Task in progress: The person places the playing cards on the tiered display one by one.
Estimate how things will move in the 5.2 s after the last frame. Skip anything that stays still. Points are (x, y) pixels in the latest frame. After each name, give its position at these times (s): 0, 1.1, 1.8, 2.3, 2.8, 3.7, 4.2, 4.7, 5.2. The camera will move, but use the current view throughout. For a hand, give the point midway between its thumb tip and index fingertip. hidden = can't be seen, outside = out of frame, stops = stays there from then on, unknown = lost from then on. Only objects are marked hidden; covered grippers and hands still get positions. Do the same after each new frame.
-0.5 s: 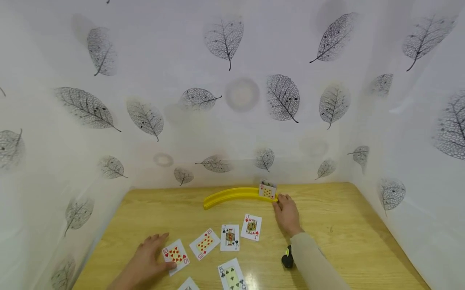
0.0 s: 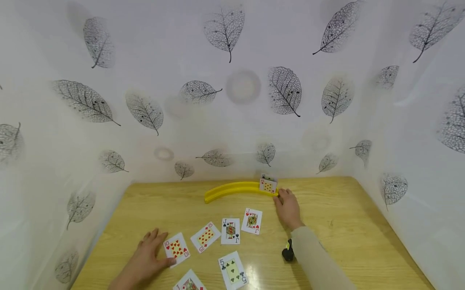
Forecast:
ten of hearts playing card: (177, 249) (175, 249) (174, 249) (175, 242) (179, 232) (196, 202) (210, 192) (221, 187) (233, 181)
left hand: (171, 248) (168, 251) (167, 249) (167, 240) (172, 235) (190, 206) (204, 196) (216, 188) (228, 183)

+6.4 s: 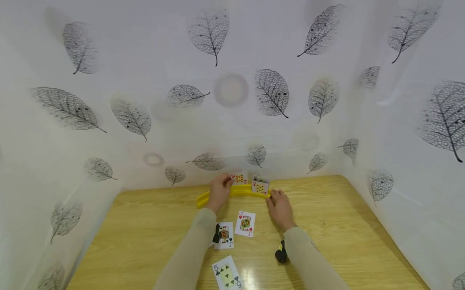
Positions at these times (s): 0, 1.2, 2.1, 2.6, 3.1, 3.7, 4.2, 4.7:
left hand: (233, 180) (235, 180) (235, 181) (225, 184) (212, 203) (200, 233) stops

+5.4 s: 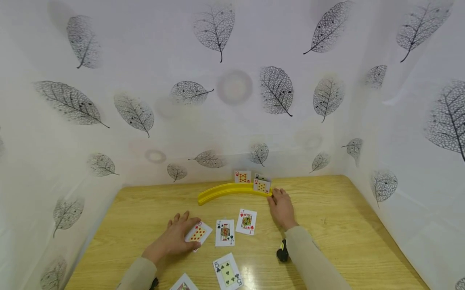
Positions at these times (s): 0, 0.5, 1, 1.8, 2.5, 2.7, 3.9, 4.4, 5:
ten of diamonds playing card: (198, 234) (197, 233) (198, 231) (201, 227) (210, 209) (215, 207) (233, 190) (236, 185) (240, 183)
left hand: (200, 233) (198, 231) (198, 224) (199, 219) (207, 206) (211, 204) (228, 190) (231, 185) (234, 183)

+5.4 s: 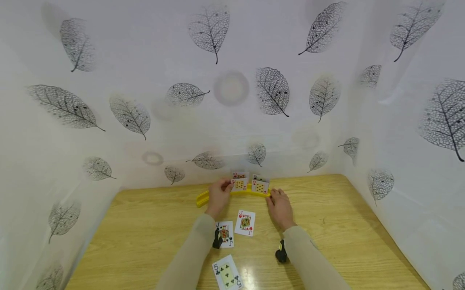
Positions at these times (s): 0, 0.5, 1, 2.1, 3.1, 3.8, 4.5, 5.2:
left hand: (233, 184) (234, 183) (235, 185) (234, 186) (218, 215) (217, 232) stops

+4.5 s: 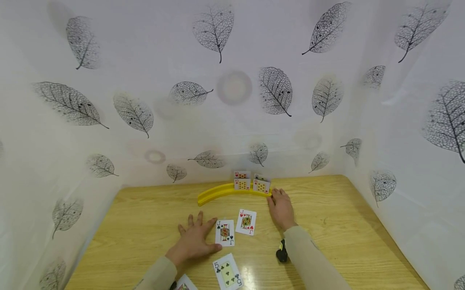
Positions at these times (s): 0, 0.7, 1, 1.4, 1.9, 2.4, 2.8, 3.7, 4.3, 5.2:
jack of spades playing card: (225, 233) (225, 233) (225, 233) (226, 233) (226, 233) (226, 233) (225, 233) (228, 233) (222, 218) (217, 188)
left hand: (219, 233) (218, 233) (219, 234) (219, 233) (219, 233) (219, 233) (219, 231) (220, 227) (214, 214) (209, 186)

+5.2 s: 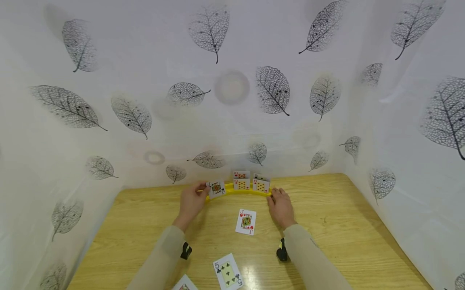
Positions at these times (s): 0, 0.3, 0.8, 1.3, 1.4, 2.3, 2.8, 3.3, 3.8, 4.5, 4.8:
jack of spades playing card: (216, 188) (217, 183) (217, 178) (219, 179) stops
left hand: (209, 187) (210, 181) (211, 176) (212, 176) (213, 176) (215, 179) (215, 179) (214, 179) (218, 187) (237, 217) (238, 218)

